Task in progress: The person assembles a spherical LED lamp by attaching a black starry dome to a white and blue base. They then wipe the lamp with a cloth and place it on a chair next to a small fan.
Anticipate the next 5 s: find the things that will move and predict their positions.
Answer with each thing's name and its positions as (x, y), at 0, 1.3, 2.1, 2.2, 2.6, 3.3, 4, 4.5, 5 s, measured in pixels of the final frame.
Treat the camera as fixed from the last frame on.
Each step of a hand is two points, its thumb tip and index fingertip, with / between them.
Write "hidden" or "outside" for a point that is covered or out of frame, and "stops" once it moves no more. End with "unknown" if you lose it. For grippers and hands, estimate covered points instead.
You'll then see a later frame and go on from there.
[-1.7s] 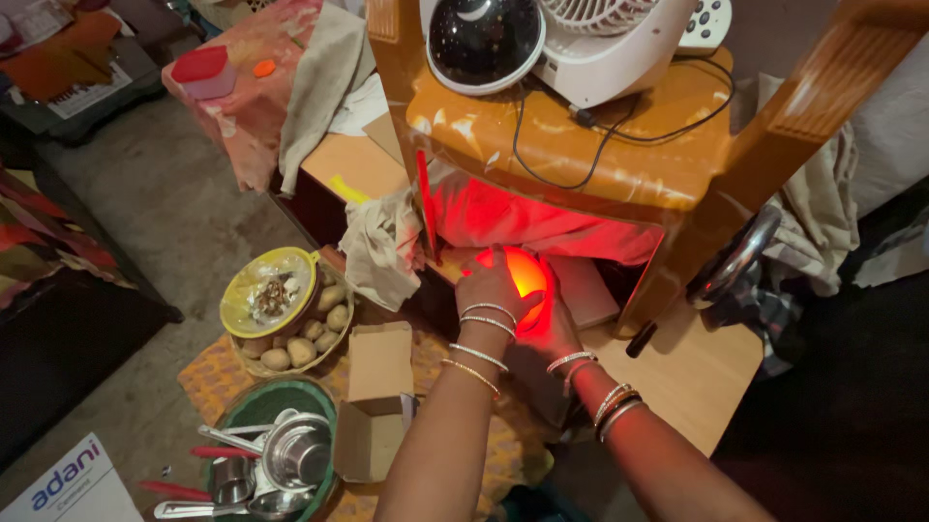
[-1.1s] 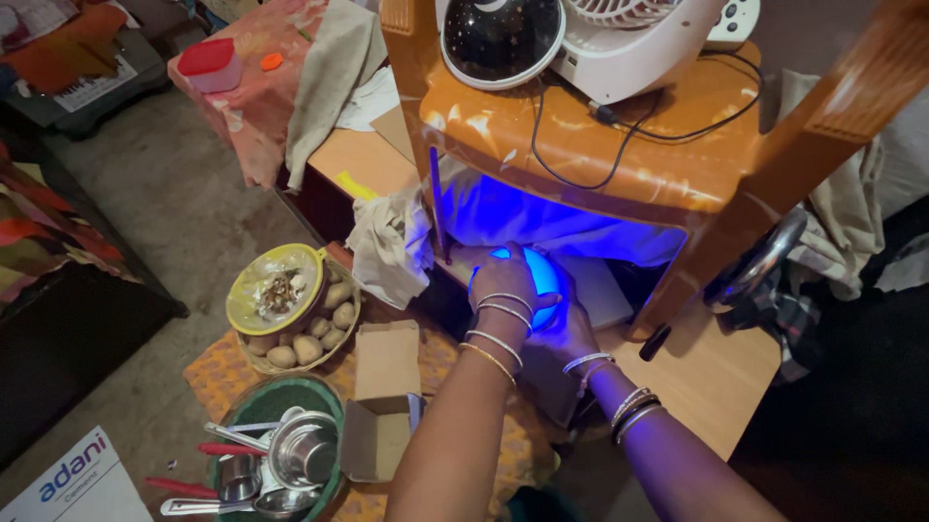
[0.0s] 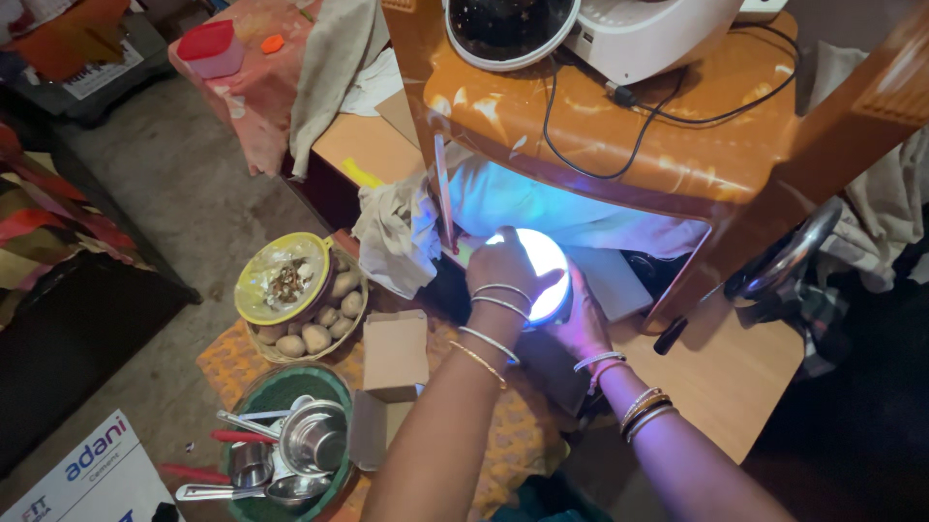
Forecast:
white translucent lamp dome: (537, 267) (539, 270) (546, 269) (544, 268) (538, 270) (509, 284) (488, 292) stops
white and blue lamp base: (556, 315) (551, 315) (560, 312) (558, 313) (552, 314) (503, 330) (480, 327) stops
small pale wiping cloth: hidden hidden hidden hidden hidden hidden hidden (419, 507) (404, 470)
left hand: (560, 277)/(497, 226) (555, 268)/(507, 242) (557, 300)/(515, 222) (555, 300)/(513, 225) (556, 298)/(511, 227) (473, 290)/(456, 271) (416, 471)/(416, 466) outside/(435, 499) (374, 438)/(376, 450)
right hand: (529, 320)/(566, 253) (528, 312)/(564, 256) (528, 316)/(568, 255) (530, 316)/(567, 258) (530, 320)/(567, 263) (488, 334)/(508, 271) (436, 494)/(430, 479) (454, 509)/(432, 493) (423, 471)/(412, 446)

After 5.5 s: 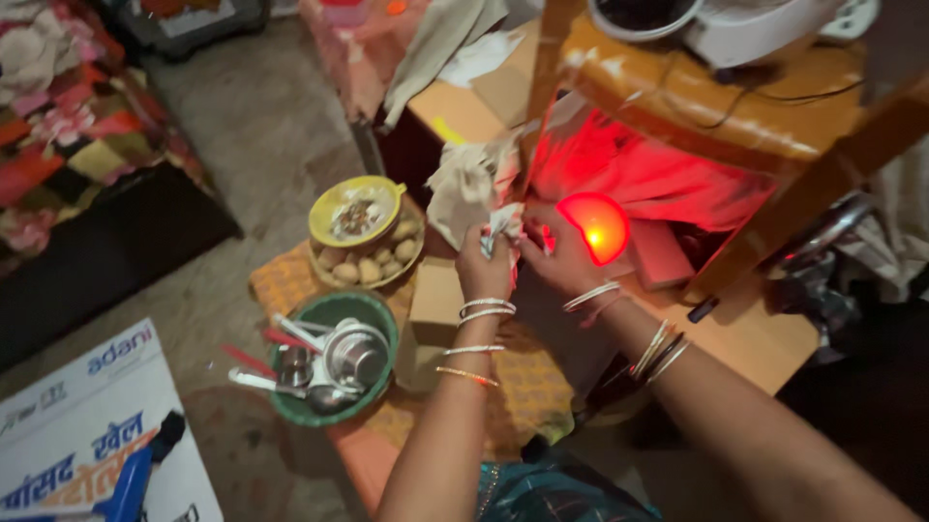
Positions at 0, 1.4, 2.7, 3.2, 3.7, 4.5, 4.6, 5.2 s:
white translucent lamp dome: (592, 228) (585, 207) (592, 211) (600, 222) (590, 221) (598, 234) (600, 232) (600, 225)
small pale wiping cloth: (502, 228) (616, 222) (617, 214) (602, 222) (569, 201) (608, 212) (602, 199) (581, 194)
left hand: (501, 235)/(494, 230) (624, 238)/(615, 201) (620, 227)/(622, 192) (600, 244)/(595, 203) (575, 211)/(557, 183) (613, 219)/(612, 202) (606, 200)/(602, 190) (583, 198)/(590, 199)
right hand: (515, 240)/(522, 218) (598, 245)/(618, 195) (591, 253)/(622, 198) (584, 257)/(604, 217) (580, 265)/(594, 220) (583, 281)/(627, 234) (582, 269)/(624, 220) (576, 261)/(628, 224)

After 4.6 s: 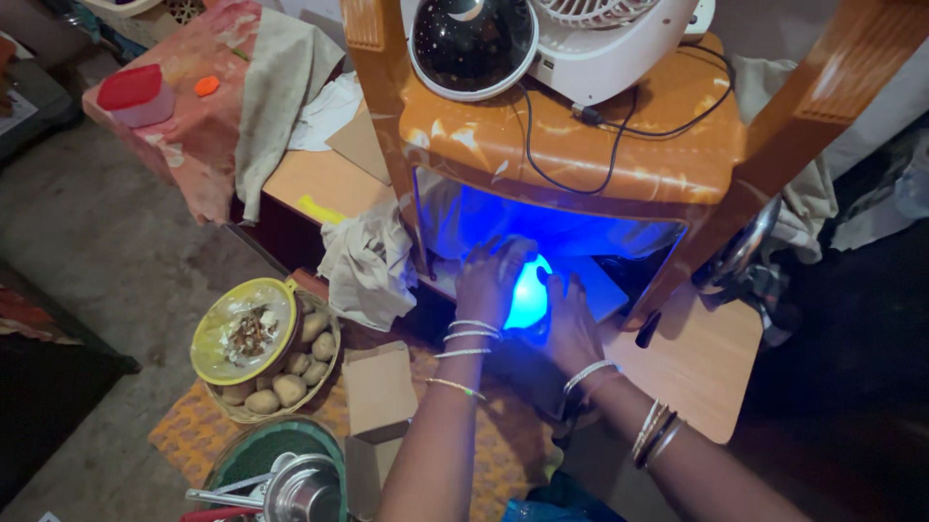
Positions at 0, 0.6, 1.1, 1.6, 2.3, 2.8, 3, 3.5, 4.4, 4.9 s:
white translucent lamp dome: (524, 289) (523, 281) (507, 282) (526, 261) (530, 257) (533, 260) (528, 260) (518, 269) stops
white and blue lamp base: (531, 332) hidden hidden (510, 303) (515, 302) (516, 305) (517, 307) (509, 312) stops
small pale wiping cloth: (515, 257) (492, 254) (457, 357) (488, 372) (508, 378) (496, 381) (490, 385) stops
left hand: (521, 260)/(512, 243) (496, 262)/(503, 253) (446, 340)/(438, 329) (476, 320)/(477, 323) (493, 318)/(496, 320) (490, 317)/(480, 309) (491, 326)/(475, 302) (495, 337)/(479, 313) stops
right hand: (519, 333)/(545, 272) (510, 332)/(551, 276) (504, 335)/(537, 235) (525, 306)/(546, 224) (526, 292)/(537, 237) (533, 303)/(531, 285) (532, 307)/(531, 308) (531, 323)/(529, 273) (532, 338)/(531, 260) (531, 326)/(525, 236)

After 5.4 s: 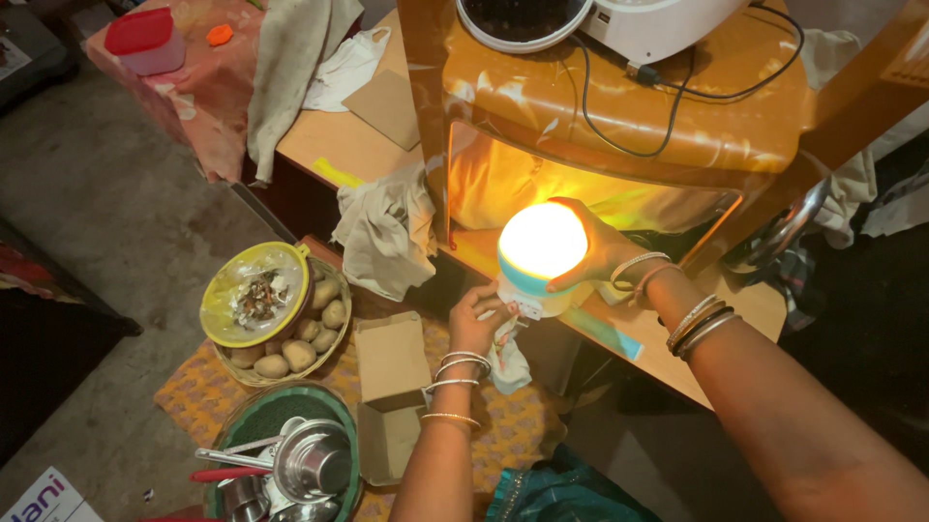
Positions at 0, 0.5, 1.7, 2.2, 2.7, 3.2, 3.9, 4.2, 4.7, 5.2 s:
white translucent lamp dome: (543, 239) (544, 239) (543, 242) (542, 278) (545, 278) (587, 241) (587, 248) (549, 275) stops
white and blue lamp base: (534, 286) (532, 286) (528, 289) (533, 320) (531, 320) (546, 286) (545, 284) (537, 319) stops
small pale wiping cloth: (508, 358) (508, 360) (503, 365) (503, 341) (520, 354) (518, 361) (515, 363) (512, 361) (502, 361) (496, 373)
left hand: (514, 308)/(501, 287) (513, 310)/(498, 288) (516, 318)/(495, 285) (487, 277)/(480, 281) (515, 276)/(507, 273) (514, 287)/(507, 274) (507, 294)/(504, 287) (498, 290)/(502, 291) (487, 302)/(488, 300) (507, 327)/(498, 322)
right hand: (554, 291)/(548, 202) (551, 288)/(542, 210) (553, 292)/(554, 202) (564, 330)/(544, 235) (548, 332)/(561, 232) (580, 275)/(584, 251) (579, 280)/(594, 242) (548, 327)/(572, 237) stops

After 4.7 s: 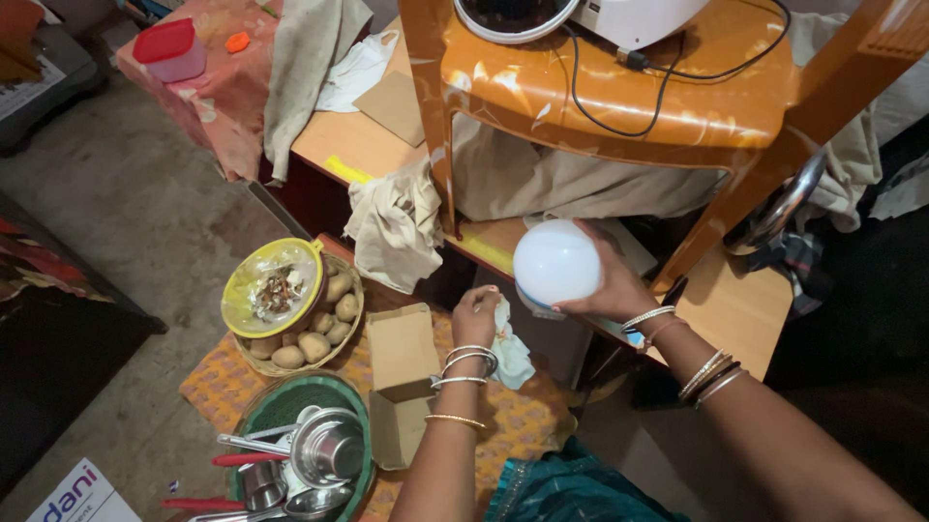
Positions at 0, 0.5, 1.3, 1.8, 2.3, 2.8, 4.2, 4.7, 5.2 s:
white translucent lamp dome: (556, 261) (554, 263) (613, 217) (623, 213) (616, 210) (617, 225) (556, 258) stops
white and blue lamp base: (543, 304) (540, 307) (558, 276) (558, 276) (557, 275) (553, 268) (530, 295) stops
small pale wiping cloth: (509, 351) (503, 362) (518, 366) (515, 371) (492, 320) (493, 313) stops
left hand: (494, 293)/(495, 291) (514, 316)/(505, 312) (522, 304)/(508, 297) (527, 319)/(519, 323) (539, 327)/(520, 315) (530, 317)/(519, 312) (529, 314)/(527, 317) (531, 313)/(527, 311) (536, 321)/(526, 309)
right hand: (559, 311)/(574, 222) (559, 315)/(575, 221) (600, 251)/(622, 216) (616, 241)/(620, 229) (617, 241)/(623, 216) (607, 243)/(620, 219) (546, 306)/(577, 227) (547, 304)/(573, 223) (550, 303)/(585, 218)

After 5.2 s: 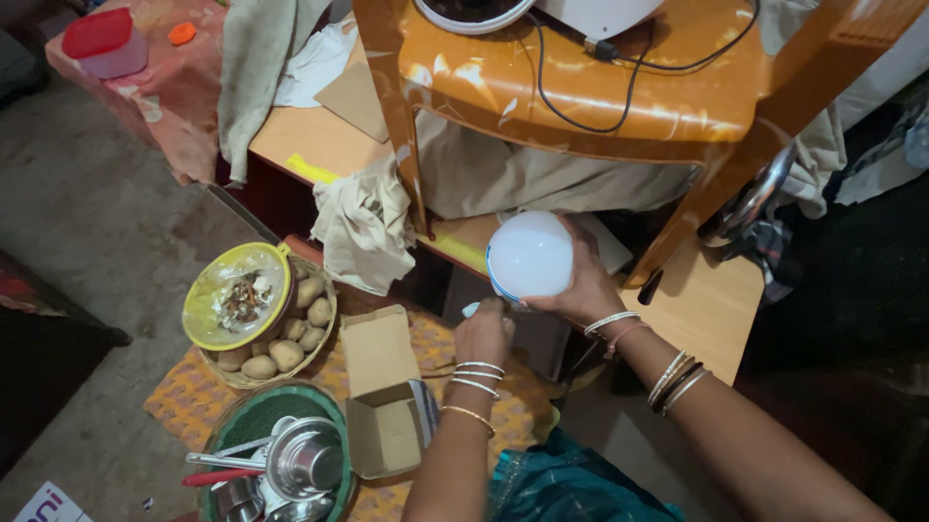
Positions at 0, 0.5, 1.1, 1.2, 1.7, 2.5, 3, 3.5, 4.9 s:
white translucent lamp dome: (530, 254) (546, 243) (540, 248) (537, 250) (527, 251) (560, 222) (528, 251) (535, 257) (490, 257)
white and blue lamp base: (509, 293) (515, 287) (518, 293) (516, 293) (504, 292) (519, 275) (514, 296) (528, 303) (549, 271)
small pale wiping cloth: (472, 309) (487, 337) (473, 320) (472, 318) (474, 313) (470, 344) (480, 327) (484, 337) (501, 347)
left hand: (513, 321)/(502, 309) (497, 316)/(484, 313) (522, 323)/(505, 312) (520, 325)/(504, 314) (509, 320)/(503, 315) (452, 285)/(446, 299) (491, 264)/(476, 261) (515, 280)/(477, 252) (497, 243)/(446, 256)
right hand: (526, 304)/(557, 216) (534, 288)/(574, 206) (531, 297)/(559, 209) (529, 297)/(562, 210) (522, 299)/(557, 214) (540, 260)/(596, 201) (524, 299)/(557, 211) (545, 263)/(559, 218) (580, 240)/(549, 232)

